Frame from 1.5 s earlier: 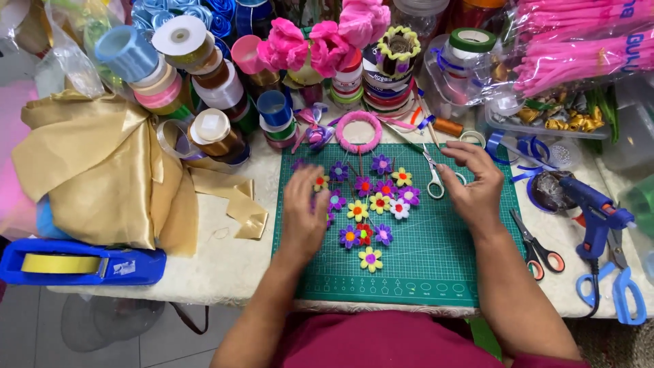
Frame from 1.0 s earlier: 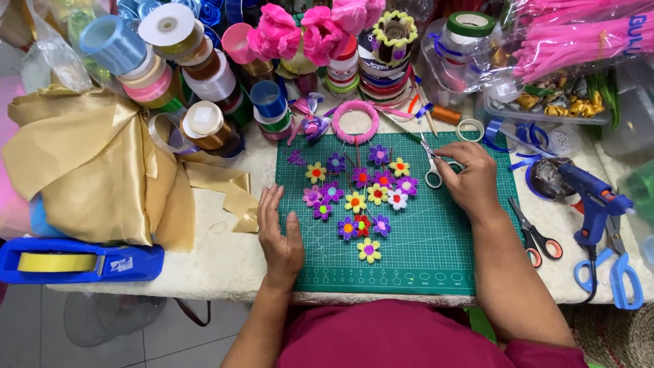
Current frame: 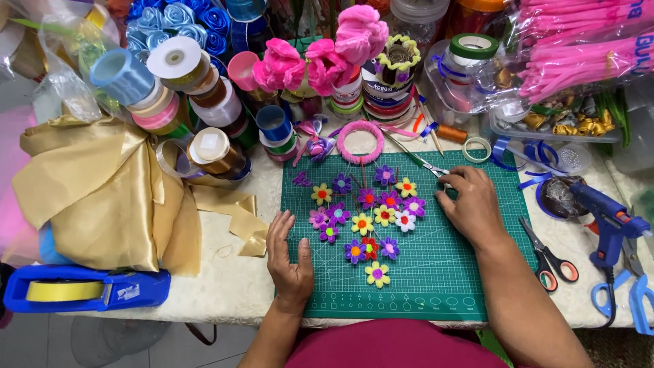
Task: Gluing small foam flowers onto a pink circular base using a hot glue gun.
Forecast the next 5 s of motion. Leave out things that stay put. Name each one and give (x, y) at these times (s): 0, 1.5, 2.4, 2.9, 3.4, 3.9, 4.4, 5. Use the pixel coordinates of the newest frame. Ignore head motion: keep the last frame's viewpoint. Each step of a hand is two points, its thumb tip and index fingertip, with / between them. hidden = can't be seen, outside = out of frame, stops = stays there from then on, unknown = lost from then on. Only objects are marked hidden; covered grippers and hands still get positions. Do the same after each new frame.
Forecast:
left hand: (302, 240)/(293, 218) (299, 242)/(287, 223) (297, 194)/(303, 188) (308, 190)/(291, 164) (312, 182)/(312, 173) (302, 187)/(310, 181) (305, 193)/(294, 176) (305, 185)/(308, 182)

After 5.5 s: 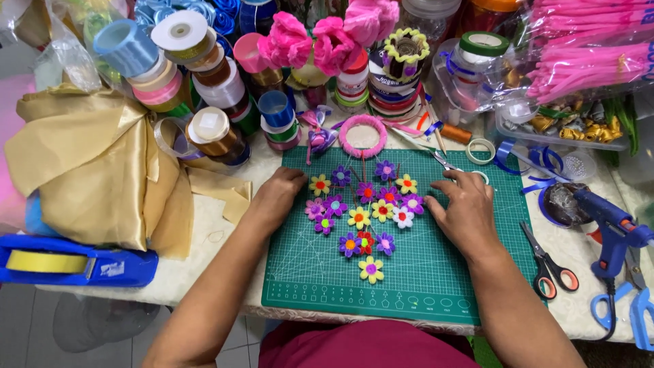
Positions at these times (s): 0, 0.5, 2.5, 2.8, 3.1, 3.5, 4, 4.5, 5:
right hand: (429, 197)/(433, 188) (429, 196)/(433, 187) (434, 190)/(442, 176) (436, 188)/(443, 175) (435, 189)/(441, 176) (432, 192)/(438, 178) (434, 186)/(437, 178) stops

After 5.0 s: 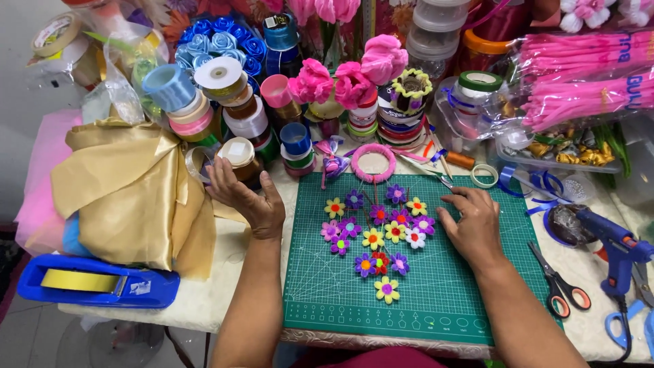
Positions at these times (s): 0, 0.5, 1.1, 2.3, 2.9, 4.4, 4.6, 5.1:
left hand: (263, 172)/(225, 159) (257, 168)/(215, 159) (256, 168)/(214, 159) (259, 167)/(219, 156) (276, 169)/(254, 156) (382, 179)/(381, 177) stops
right hand: (441, 209)/(443, 200) (440, 206)/(444, 198) (439, 209)/(443, 199) (430, 212)/(430, 205) (447, 195)/(449, 186) (389, 186)/(394, 188) (391, 185)/(397, 188) (395, 181)/(399, 182)

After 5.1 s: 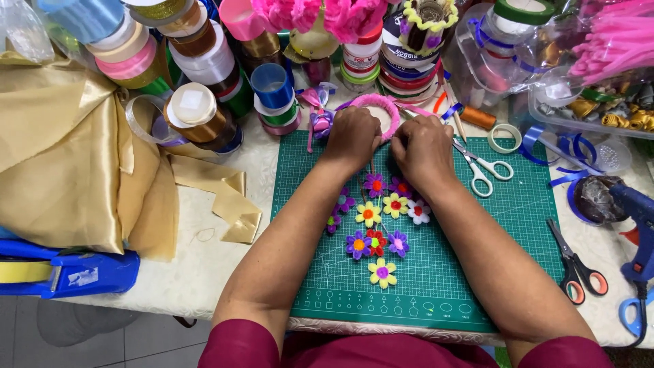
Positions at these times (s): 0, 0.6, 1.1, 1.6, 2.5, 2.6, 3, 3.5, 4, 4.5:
white flower with red center: (418, 211) (418, 211) (418, 211) (418, 211) (418, 211) (418, 219) (439, 225) (439, 228) (442, 232) (442, 232)
yellow flower with orange center: (420, 174) (420, 174) (420, 174) (421, 176) hidden hidden hidden hidden (449, 184) (449, 184)
magenta flower with orange center: (402, 187) (402, 187) (402, 187) (402, 187) (399, 190) (400, 189) (418, 200) (421, 202) stops
left hand: (379, 137)/(376, 136) (379, 139)/(378, 136) (378, 136)/(377, 131) (349, 144)/(348, 139) (308, 168)/(311, 160) (314, 171)/(317, 164) (318, 174)/(319, 167) (307, 167)/(312, 159) (374, 265)/(379, 252) (367, 249)/(370, 245)
right hand: (394, 143)/(399, 144) (389, 148)/(396, 151) (418, 133)/(413, 130) (423, 173)/(417, 167) (409, 193)/(401, 192) (407, 195)/(399, 194) (423, 196)/(418, 194) (428, 189)/(418, 192) (384, 312)/(372, 284) (383, 297)/(376, 282)

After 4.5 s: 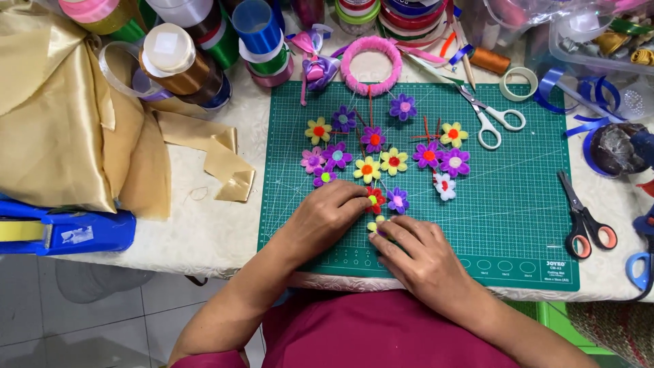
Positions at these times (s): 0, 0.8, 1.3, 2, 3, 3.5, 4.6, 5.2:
yellow flower with purple center: (377, 226) (384, 239) (446, 251) (405, 242) (399, 240) stops
red flower with green center: (374, 199) (377, 203) (385, 212) (379, 210) stops
violet flower with pale pink center: (398, 199) (399, 200) (419, 212) (401, 192) stops
left hand: (365, 205)/(368, 200) (368, 198)/(370, 197) (358, 195)/(363, 191) (363, 236)/(362, 208) (339, 165)/(349, 139) (326, 162)/(339, 136) (339, 119)/(343, 100) (346, 88)/(345, 76)
right hand: (380, 252)/(373, 237) (385, 254)/(383, 245) (457, 248)/(447, 243) (414, 242)/(416, 231) (391, 144)/(386, 116) (394, 119)/(389, 104) (411, 126)/(409, 105) (382, 92)/(383, 73)

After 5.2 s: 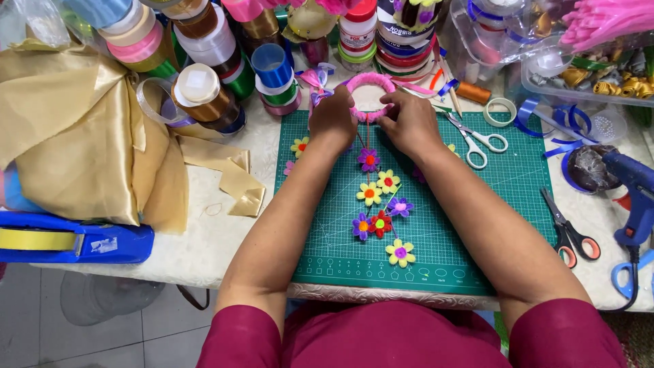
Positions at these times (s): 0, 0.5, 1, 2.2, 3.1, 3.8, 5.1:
pink fuzzy ring: (370, 97) (368, 96) (377, 72) (392, 101) (392, 103) (375, 94) (368, 93)
dark purple flower with pink center: hidden hidden (405, 112) (433, 132) (428, 131) (427, 134) (416, 137)
left hand: (349, 115)/(349, 105) (346, 114)/(351, 104) (354, 94)/(339, 85) (386, 124)/(372, 126) (386, 125)/(375, 129) (387, 126)/(368, 130) (378, 129)/(349, 121)
right hand: (381, 119)/(382, 102) (382, 119)/(379, 109) (388, 103)/(387, 96) (403, 128)/(405, 131) (402, 118)/(406, 123) (403, 122)/(404, 126) (393, 132)/(391, 131)

